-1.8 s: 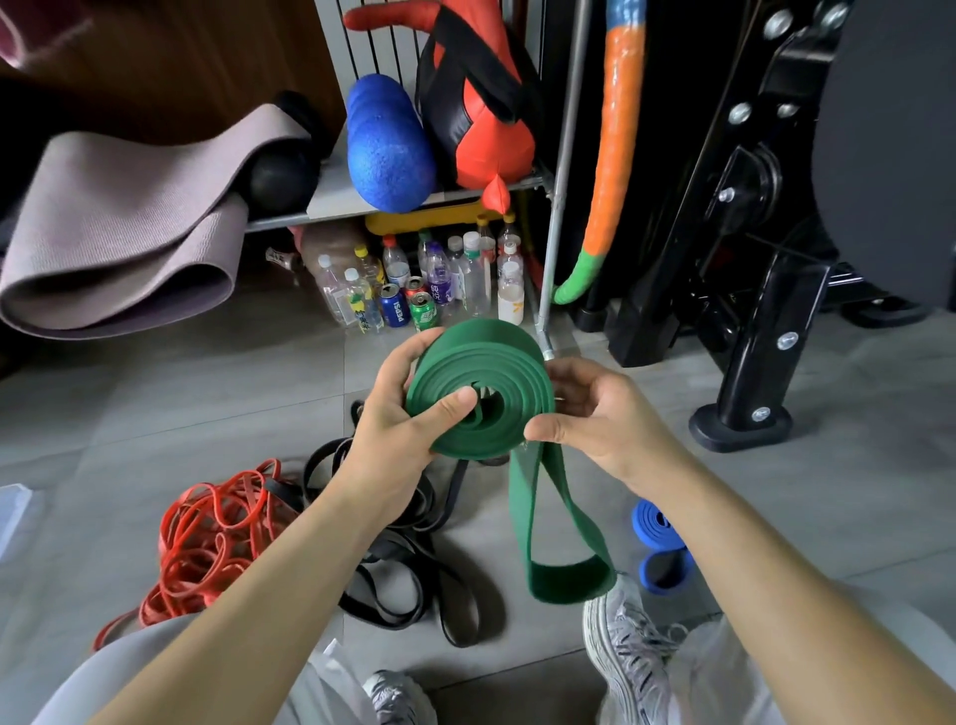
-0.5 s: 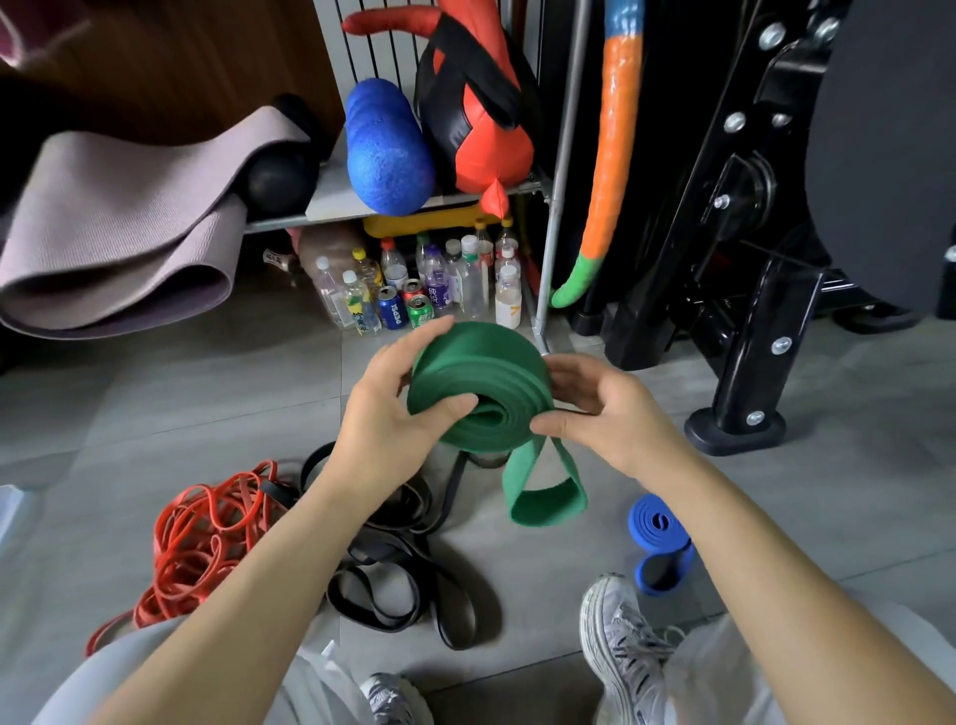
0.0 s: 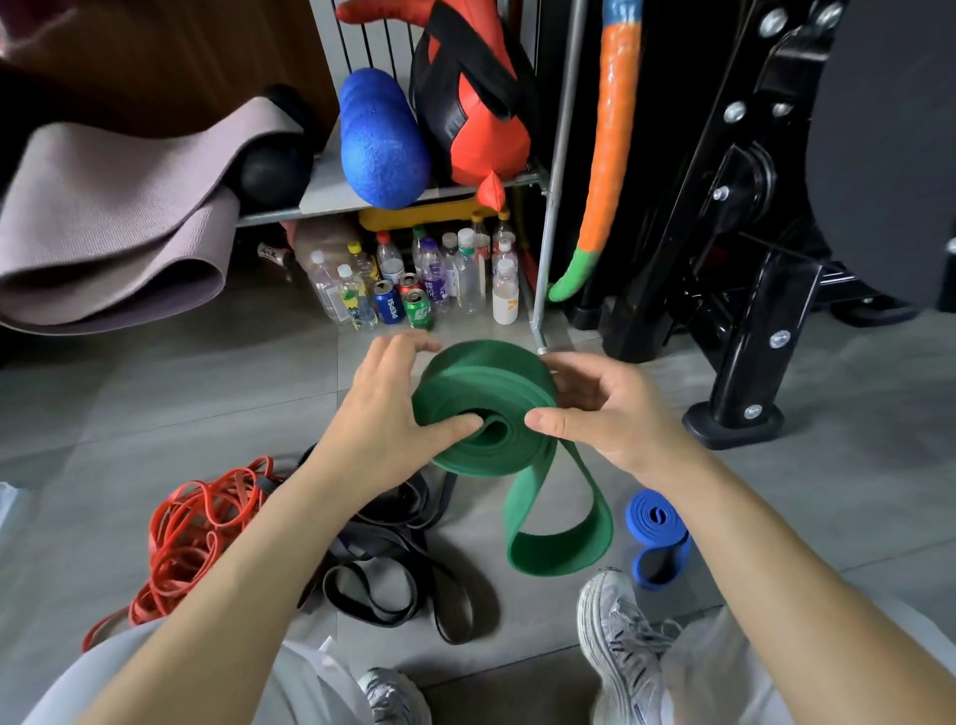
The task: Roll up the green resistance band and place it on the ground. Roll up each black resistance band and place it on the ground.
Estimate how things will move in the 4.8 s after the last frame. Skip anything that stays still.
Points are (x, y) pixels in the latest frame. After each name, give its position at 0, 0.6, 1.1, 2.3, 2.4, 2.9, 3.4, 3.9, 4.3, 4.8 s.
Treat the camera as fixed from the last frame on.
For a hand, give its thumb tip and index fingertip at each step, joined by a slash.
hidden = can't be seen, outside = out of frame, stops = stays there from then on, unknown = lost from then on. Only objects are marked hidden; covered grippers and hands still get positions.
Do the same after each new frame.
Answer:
green resistance band: (487, 411) (491, 432) (468, 371) (627, 389) (635, 402) (616, 449) (613, 463) (596, 476) (608, 470) (608, 470)
tangle of black resistance bands: (388, 538) (388, 538) (388, 538) (388, 538) (388, 538) (388, 538) (388, 538) (388, 538) (388, 538) (347, 478)
left hand: (478, 415)/(448, 337) (476, 432)/(493, 351) (449, 376)/(430, 294) (608, 389)/(580, 331) (623, 405)/(580, 353) (565, 456)/(593, 488) (599, 480)/(612, 502) (505, 457)/(507, 470) (439, 542)/(431, 518) (392, 409)/(383, 404)
right hand: (525, 426)/(526, 369) (530, 398)/(540, 398) (532, 411)/(549, 369) (625, 387)/(651, 386) (640, 401)/(663, 403) (614, 461)/(622, 472) (621, 468)/(641, 477) (585, 465)/(601, 442) (487, 491)/(493, 474) (483, 439)/(490, 417)

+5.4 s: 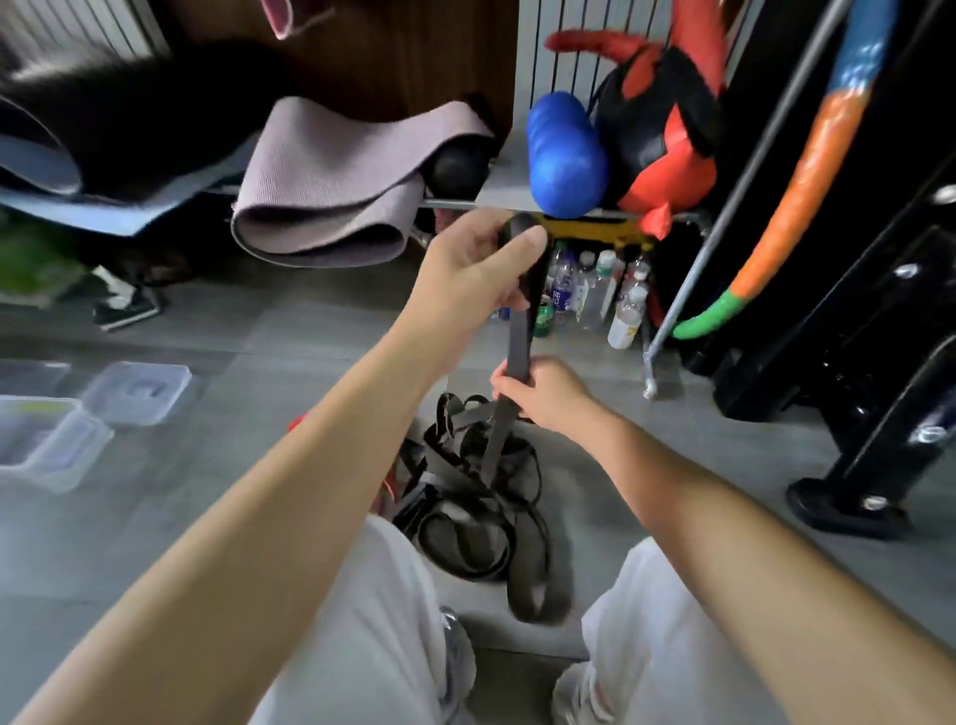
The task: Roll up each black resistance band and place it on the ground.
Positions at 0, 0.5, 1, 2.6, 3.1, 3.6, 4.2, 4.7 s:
black resistance band: (518, 336) (544, 113) (602, 102) (606, 316) (645, 353) (675, 380) (674, 353) (586, 352)
tangle of black resistance bands: (471, 508) (454, 498) (464, 491) (478, 483) (478, 483) (486, 494) (470, 483) (459, 455)
left hand: (537, 241)/(535, 245) (488, 308)/(462, 289) (482, 340)/(485, 343) (497, 397)/(482, 365) (538, 496)/(510, 440) (534, 517)/(513, 511) (475, 521)/(449, 529) (445, 447)/(431, 414)
right hand: (492, 381)/(493, 392) (592, 90)/(571, 82) (644, 76)/(622, 62) (575, 281)/(588, 281) unknown

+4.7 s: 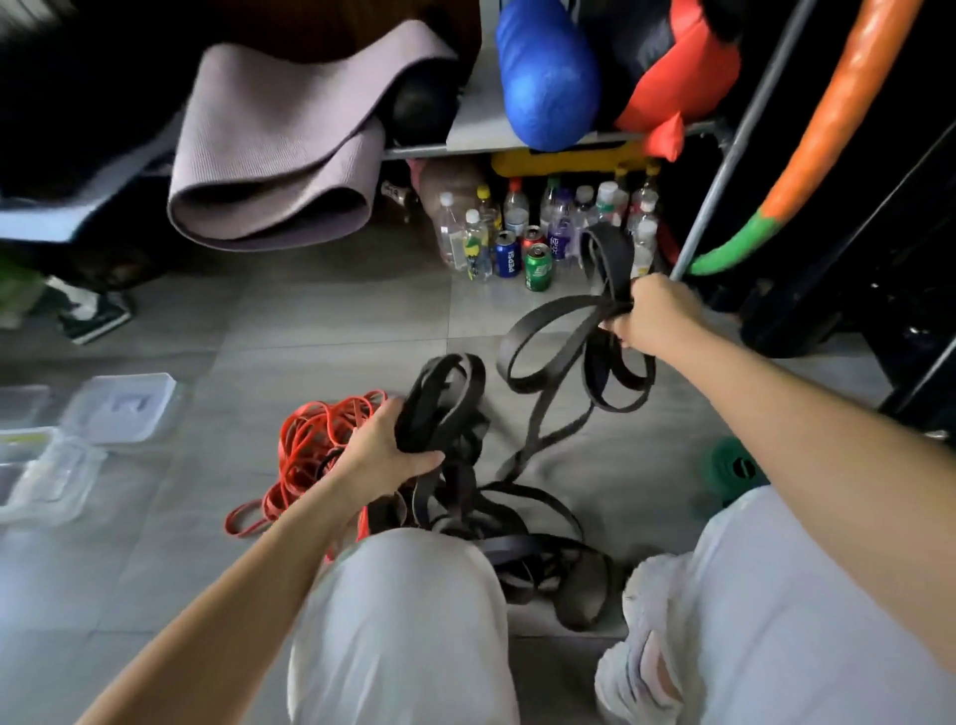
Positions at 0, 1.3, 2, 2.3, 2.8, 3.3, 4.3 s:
black resistance band: (595, 321) (750, 331) (663, 346) (651, 359) (678, 396) (698, 331) (691, 383)
tangle of black resistance bands: (453, 471) (523, 545) stops
left hand: (439, 453)/(419, 415) (710, 409)/(666, 354) (642, 336)/(641, 303) (616, 377)/(616, 348) (660, 410)/(662, 394) (674, 345)/(684, 315) (675, 394)/(679, 365)
right hand: (602, 315)/(631, 320) (722, 322)/(713, 296) (636, 402)/(637, 377) (660, 387)/(652, 381) (667, 413)/(668, 370) (700, 368)/(704, 330) (682, 404)/(678, 376)

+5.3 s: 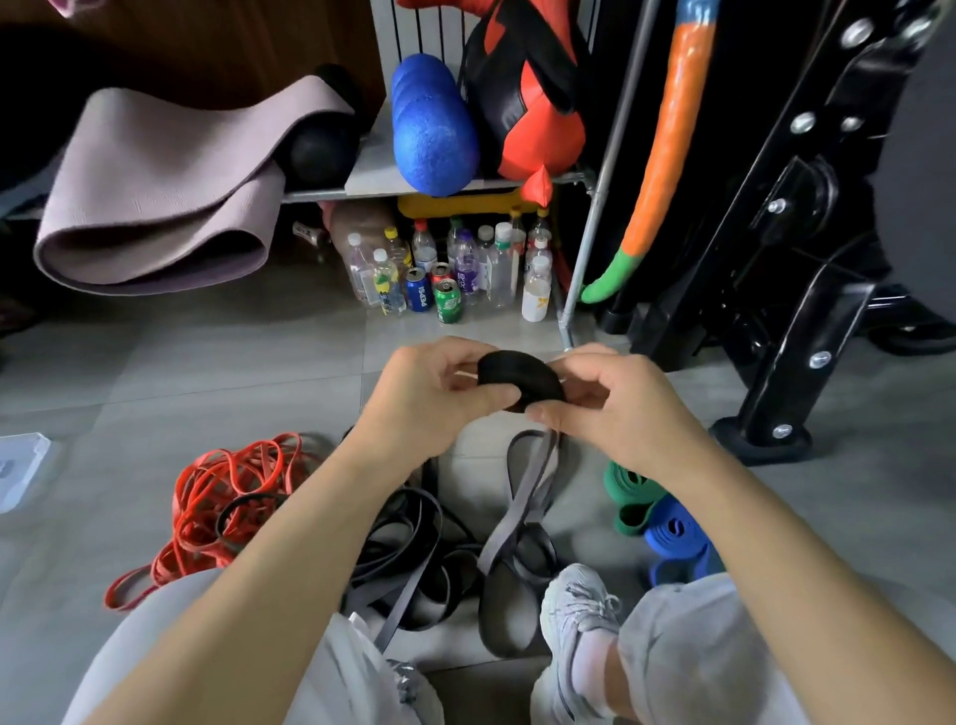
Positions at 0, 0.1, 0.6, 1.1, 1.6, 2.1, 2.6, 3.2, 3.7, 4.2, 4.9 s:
black resistance band: (520, 380) (524, 366) (535, 403) (531, 358) (493, 428) (508, 383) (531, 436) (521, 396) (532, 420) (537, 384) (528, 385)
left hand: (511, 388)/(515, 357) (522, 382)/(524, 351) (529, 406)/(541, 377) (522, 372)/(524, 339) (506, 442)/(508, 405) (500, 386)/(506, 357) (521, 449)/(529, 409) (526, 418)/(528, 375) (524, 428)/(541, 395) (535, 397)/(527, 365) (520, 396)/(525, 351)
right hand: (520, 412)/(521, 377) (533, 401)/(533, 370) (533, 424)/(536, 406) (531, 390)/(536, 364) (504, 457)/(494, 432) (521, 418)/(513, 389) (521, 451)/(531, 443) (531, 436)/(529, 404) (539, 441)/(530, 417) (545, 405)/(547, 389) (550, 434)/(545, 400)

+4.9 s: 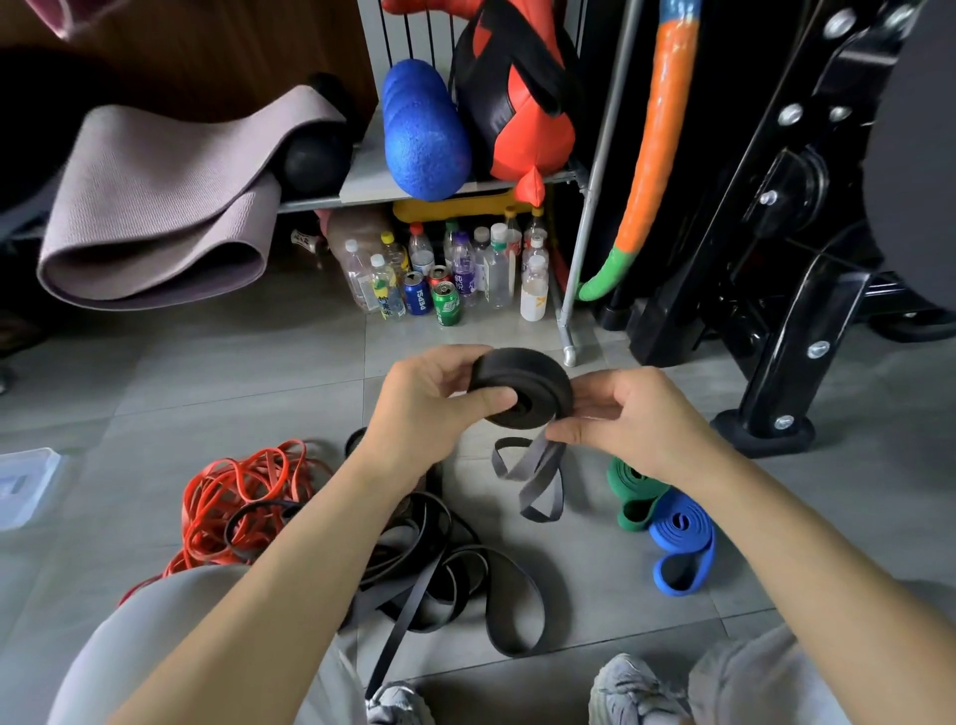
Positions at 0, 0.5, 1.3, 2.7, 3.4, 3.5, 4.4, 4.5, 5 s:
black resistance band: (520, 387) (532, 391) (511, 373) (524, 362) (530, 423) (528, 426) (537, 374) (538, 395) (536, 395)
left hand: (513, 398)/(515, 353) (503, 390)/(512, 354) (493, 387)/(498, 343) (501, 369)/(498, 322) (513, 421)/(526, 389) (516, 425)/(523, 399) (510, 381)/(508, 358) (520, 401)/(499, 332) (510, 391)/(523, 346)
right hand: (543, 434)/(538, 401) (547, 420)/(546, 393) (545, 414)/(545, 386) (549, 395)/(554, 356) (537, 432)/(532, 405) (535, 434)/(529, 403) (559, 396)/(560, 359) (555, 413)/(554, 386) (553, 419)/(553, 386)

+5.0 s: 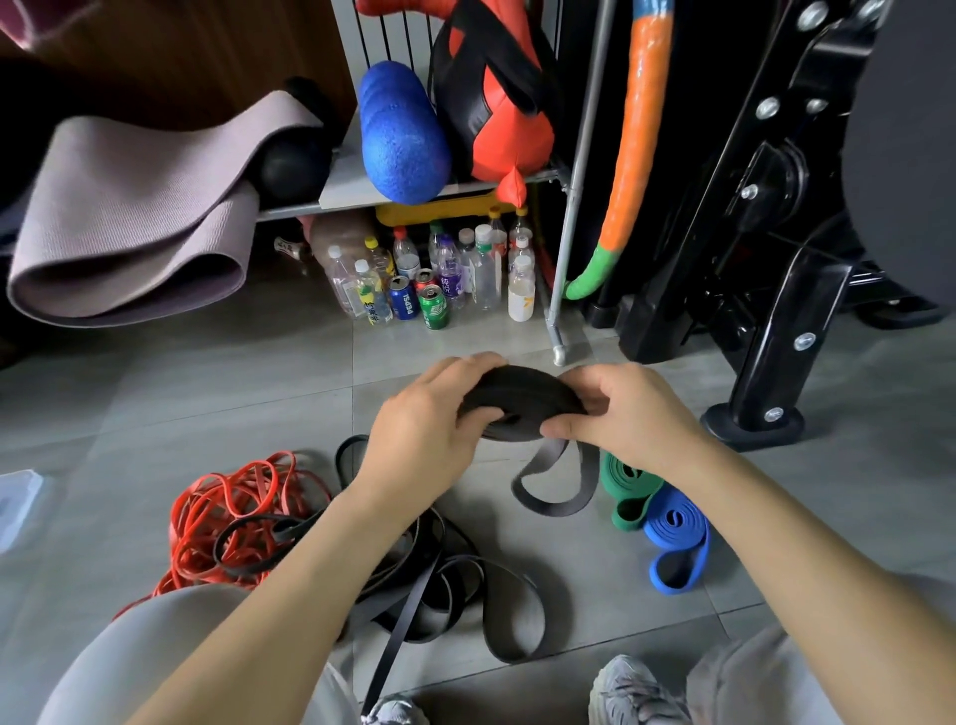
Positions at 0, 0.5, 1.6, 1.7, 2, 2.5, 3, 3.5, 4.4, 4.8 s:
black resistance band: (518, 404) (502, 378) (489, 386) (492, 383) (515, 424) (477, 384) (367, 350) (330, 385) (464, 466) (475, 477)
left hand: (492, 401)/(504, 355) (480, 393)/(469, 342) (470, 389)/(474, 334) (472, 386)/(470, 330) (491, 424)/(511, 344) (440, 377)/(459, 314) (340, 357)/(330, 288) (301, 390)/(306, 322) (431, 458)/(439, 429) (453, 484)/(493, 414)
right hand: (537, 428)/(536, 394) (535, 404)/(534, 372) (529, 416)/(527, 375) (533, 405)/(528, 363) (525, 422)/(519, 403) (548, 420)/(556, 405) (590, 401)/(577, 386) (582, 394)/(560, 396) (509, 464)/(494, 426) (499, 469)/(477, 435)

